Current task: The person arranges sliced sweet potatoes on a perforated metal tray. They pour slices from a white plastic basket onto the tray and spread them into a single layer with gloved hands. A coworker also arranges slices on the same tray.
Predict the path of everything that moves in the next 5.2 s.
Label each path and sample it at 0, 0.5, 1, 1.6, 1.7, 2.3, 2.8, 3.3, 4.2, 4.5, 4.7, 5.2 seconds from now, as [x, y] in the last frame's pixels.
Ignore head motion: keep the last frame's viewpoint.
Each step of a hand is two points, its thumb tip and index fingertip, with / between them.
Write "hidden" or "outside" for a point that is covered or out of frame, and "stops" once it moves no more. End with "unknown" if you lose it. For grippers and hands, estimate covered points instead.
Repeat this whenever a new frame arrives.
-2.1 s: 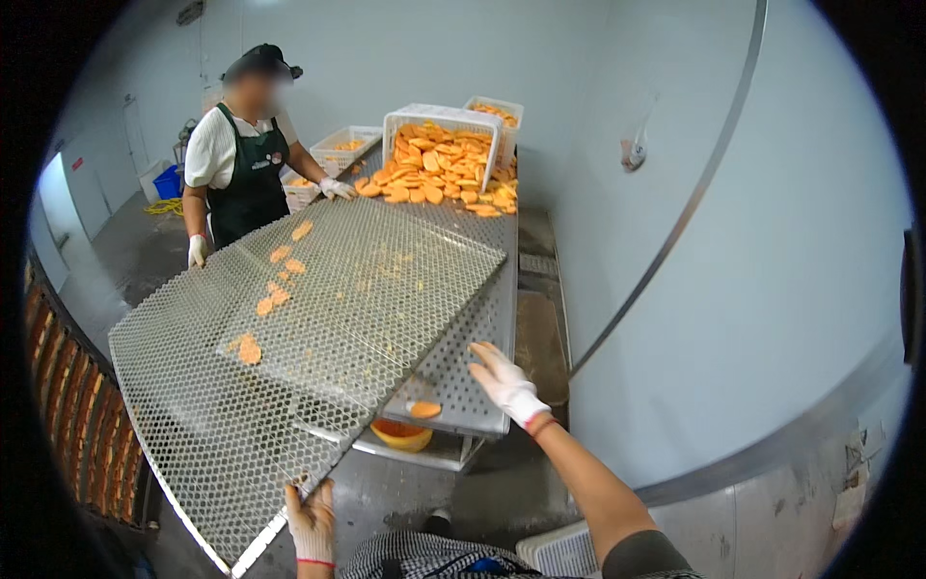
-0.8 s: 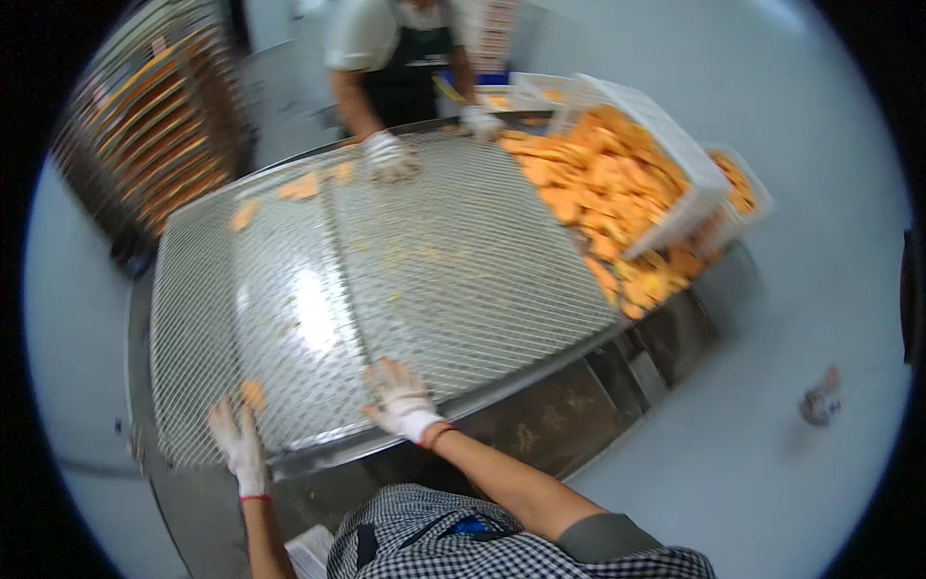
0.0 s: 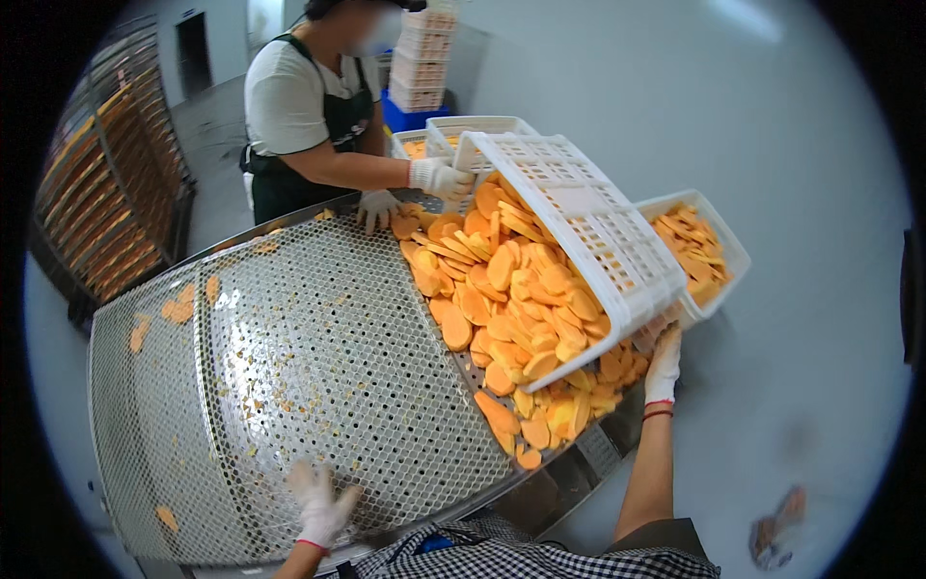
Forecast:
white plastic basket: [579, 246] [579, 218] [558, 225] [370, 312] [341, 315] [251, 349] [245, 373] [79, 413] outside outside outside outside
left hand: [364, 493]/[333, 459] [615, 324]/[605, 339] [548, 331]/[535, 357] [329, 406]/[367, 423] [302, 414]/[346, 413] [212, 434]/[236, 415] [244, 455]/[264, 440] [130, 482]/[147, 465] unknown
right hand: [675, 331]/[675, 319] [659, 323]/[658, 302] [622, 338]/[614, 340] [584, 329]/[552, 311] [563, 328]/[536, 306] [457, 304]/[469, 290] [376, 363]/[389, 286] unknown

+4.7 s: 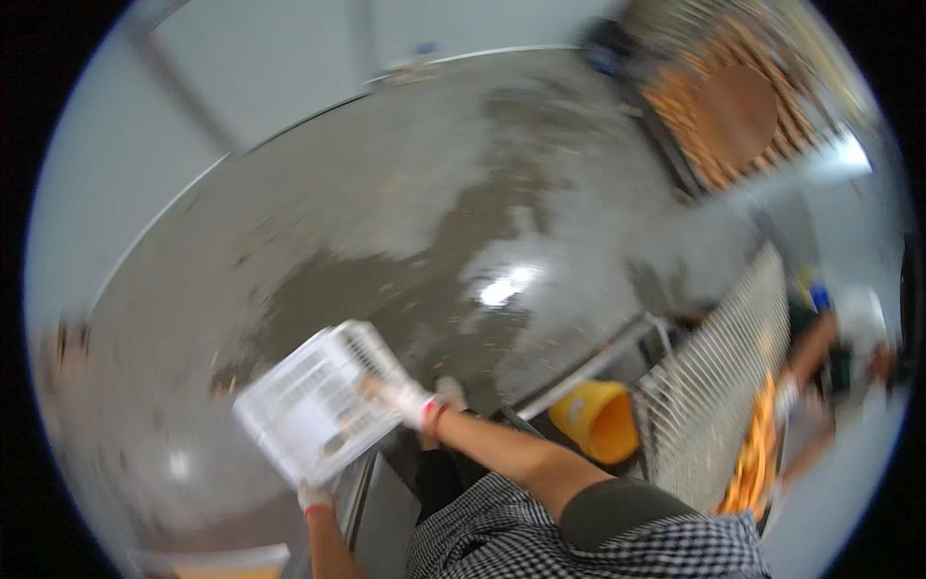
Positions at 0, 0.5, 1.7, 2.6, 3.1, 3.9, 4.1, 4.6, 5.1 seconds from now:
white plastic basket: [314, 405] [442, 436] hidden hidden hidden hidden hidden hidden hidden
long curved sweet potato slice: hidden hidden hidden [671, 531] [671, 531] [786, 410] [707, 476] [643, 408] [646, 416]
long oval sweet potato slice: hidden hidden hidden hidden hidden hidden hidden [726, 385] [729, 363]
left hand: [303, 477]/[315, 466] [450, 354]/[442, 334] [684, 429]/[701, 413] [720, 507]/[733, 493] [718, 455]/[730, 437] [679, 437]/[707, 417] [689, 409]/[714, 391] [639, 422]/[671, 370] [649, 400]/[670, 384]
right hand: [363, 380]/[354, 382] [646, 492]/[641, 465] [729, 464]/[737, 448] [735, 502]/[734, 500] [723, 455]/[733, 442] [782, 419]/[787, 417] [740, 479]/[730, 464] [642, 444]/[670, 421] [706, 365]/[722, 379]

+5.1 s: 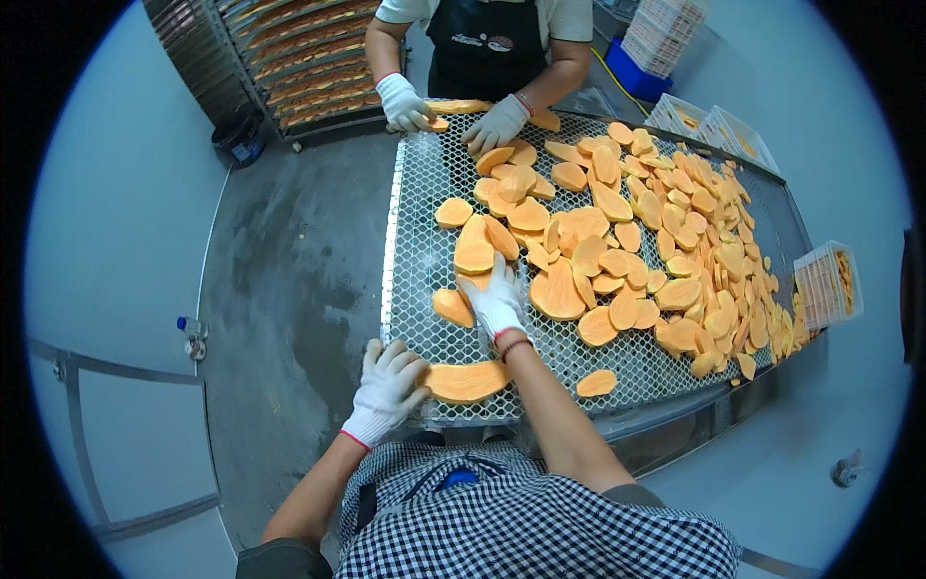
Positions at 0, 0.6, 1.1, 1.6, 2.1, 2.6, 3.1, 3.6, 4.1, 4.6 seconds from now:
long curved sweet potato slice: [463, 381] [468, 382] [468, 386] [474, 392] [425, 390] [366, 319] [365, 336] [428, 395] stops
long oval sweet potato slice: [473, 253] [495, 320] [486, 321] [547, 346] [558, 369] [561, 374] [561, 374] [557, 368] [504, 398] [525, 397]
small oval sweet potato slice: hidden [510, 325] [511, 328] [568, 352] [584, 375] [585, 377] [585, 377] [580, 373] [527, 394] [417, 367]
left hand: [425, 393]/[424, 365] [456, 263]/[449, 234] [454, 405]/[458, 362] [486, 423]/[498, 373] [436, 420]/[443, 373] [368, 322]/[371, 298] [368, 340]/[369, 315] [437, 425]/[448, 380] [438, 422]/[449, 377] [446, 423]/[440, 372]
right hand: [459, 285]/[499, 254] [519, 357]/[527, 298] [505, 357]/[516, 298] [563, 379]/[576, 325] [585, 397]/[585, 346] [426, 417]/[415, 380] [432, 426]/[419, 400] [563, 395]/[591, 344] [520, 423]/[516, 369] [534, 318]/[534, 309]

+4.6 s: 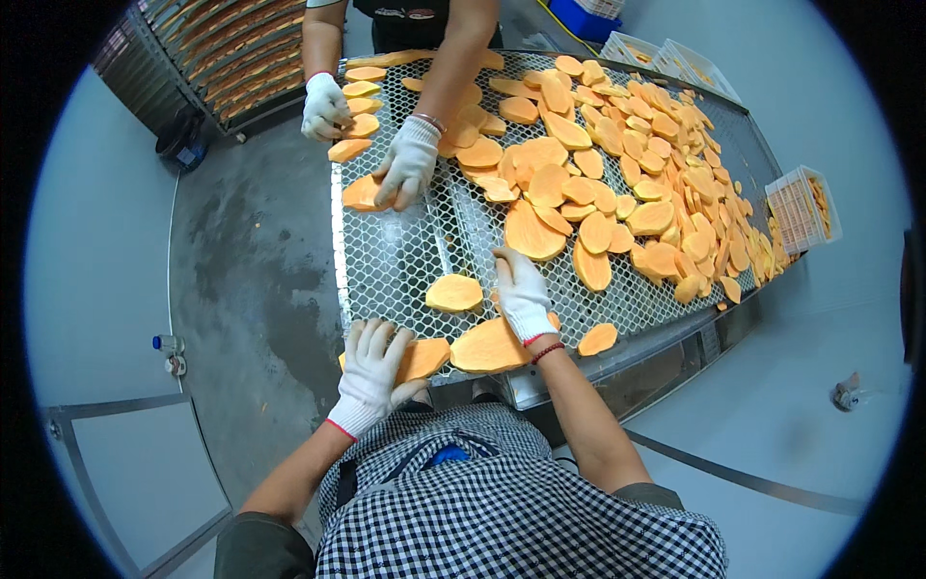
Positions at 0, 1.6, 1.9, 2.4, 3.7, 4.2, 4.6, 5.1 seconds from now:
broad pear-shaped sweet potato slice: [532, 232] [377, 278] [376, 280] [377, 283] [383, 278] [382, 282] [382, 278] [374, 269]
round yellowish sweet potato slice: hidden [480, 156] [480, 156] [472, 159] [371, 211] [361, 213] [370, 208] [369, 209]
small pointed sweet potato slice: hidden [494, 194] [461, 205] [430, 286] stops
left hand: [423, 385]/[407, 331] [360, 289]/[343, 266] [362, 286]/[346, 266] [367, 288]/[351, 269] [351, 246]/[345, 236] [353, 236]/[343, 236] [364, 227]/[341, 211] [359, 291]/[343, 260]
right hand: [497, 259]/[497, 250] [479, 208]/[505, 176] [457, 221]/[460, 202] [457, 186]/[483, 146] [379, 234]/[393, 184] [374, 251]/[370, 212] [389, 230]/[382, 204] [459, 245]/[451, 218]

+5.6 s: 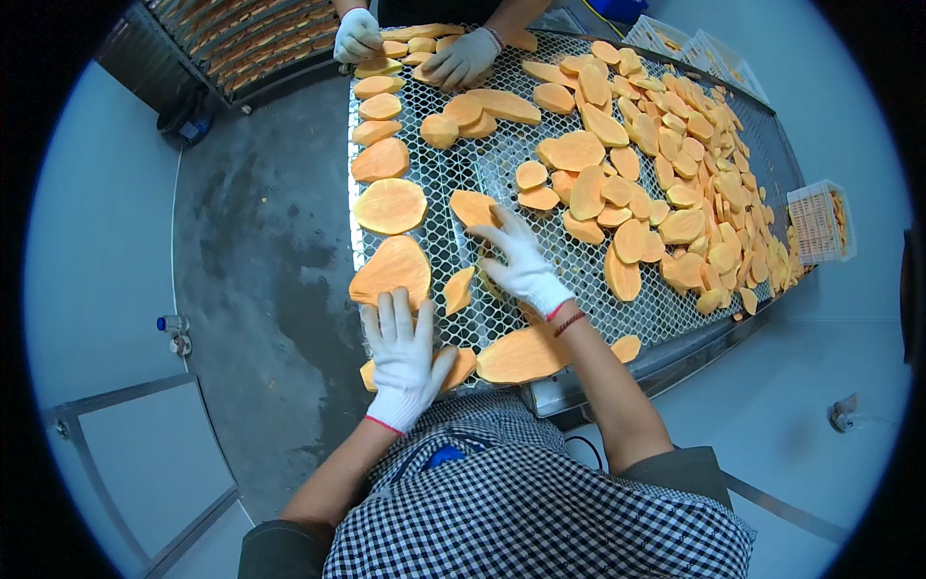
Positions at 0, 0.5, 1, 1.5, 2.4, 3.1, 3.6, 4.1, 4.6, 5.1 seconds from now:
small pointed sweet potato slice: [459, 289] [467, 303] [472, 324] [477, 322] hidden [465, 338] stops
medium oval sweet potato slice: [475, 210] [477, 214] [471, 283] [467, 263] [468, 281] [471, 254] stops
small round sweet potato slice: [538, 198] [538, 198] [538, 198] [538, 198] [538, 198] [538, 198] [506, 196] [452, 217] [459, 217] [446, 214]
small round sweet potato slice: [531, 175] [531, 175] [531, 175] [531, 175] [531, 175] [531, 175] [531, 175] [531, 175] [483, 177] [436, 181]
left hand: [451, 354]/[426, 305] [464, 324]/[455, 284] [452, 337]/[458, 307] [477, 357]/[464, 313] [485, 312]/[470, 267] [470, 293]/[456, 246] [469, 290]/[462, 253] [465, 278]/[459, 249] [463, 246]/[462, 210] [458, 254]/[456, 218]
right hand: [483, 264]/[471, 226] [494, 241]/[498, 209] [490, 293]/[454, 277] [481, 254]/[477, 238] [596, 274]/[638, 253] [514, 228]/[531, 201] [500, 213]/[492, 186] [491, 211]/[499, 187] [483, 185]/[492, 167] [444, 194]/[447, 179]

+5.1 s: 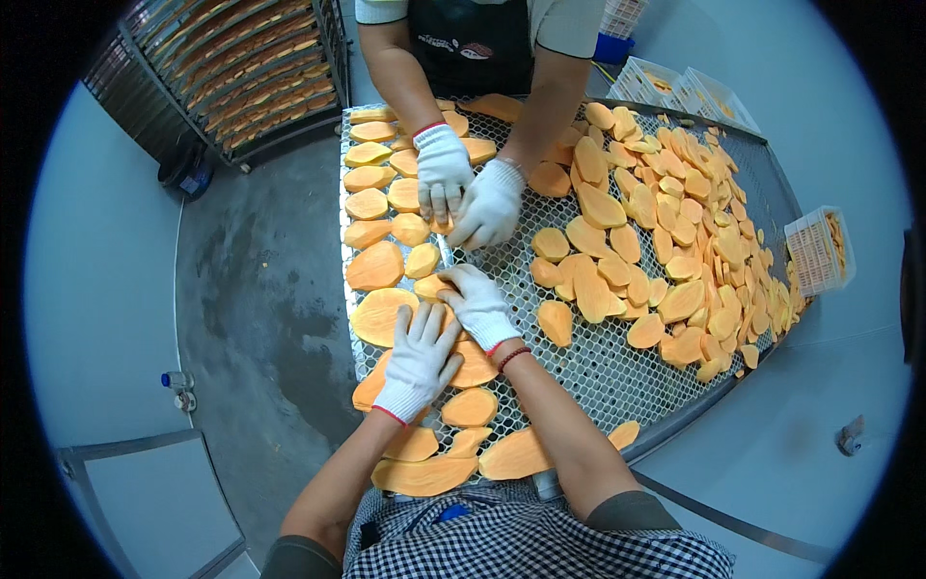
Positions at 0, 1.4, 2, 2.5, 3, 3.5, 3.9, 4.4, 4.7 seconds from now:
tapered sweet potato slice: [554, 321] [506, 400] hidden hidden hidden hidden [500, 407] stops
yellow-orange oval sweet potato slice: hidden [578, 305] [550, 369] [526, 376] stops
small pale sweet potato slice: hidden hidden [691, 393] [691, 393] [615, 410] [579, 425] [576, 413] [549, 399] [549, 399]
rounded sweet potato slice: hidden [642, 328] [642, 328] [642, 328] [642, 328] [638, 328] [625, 346] [607, 362] [587, 382]
small oblong sweet potato slice: [624, 434] [624, 434] [624, 434] [624, 434] [624, 434] [624, 434] [624, 434] [621, 427] [594, 416]
left hand: [458, 356]/[454, 321] [478, 418]/[480, 399] [534, 416]/[527, 394] [518, 425]/[508, 404] [541, 433]/[531, 394] [550, 431]/[537, 392] [586, 441]/[579, 401] [603, 431]/[618, 409] [577, 428]/[579, 399]
right hand: [442, 293]/[444, 276] [568, 315]/[578, 283] [550, 381]/[550, 339] [557, 330]/[571, 298] [579, 380]/[589, 348] [617, 333]/[645, 306] [607, 356]/[618, 326] [604, 380]/[609, 343] [592, 390]/[586, 364]

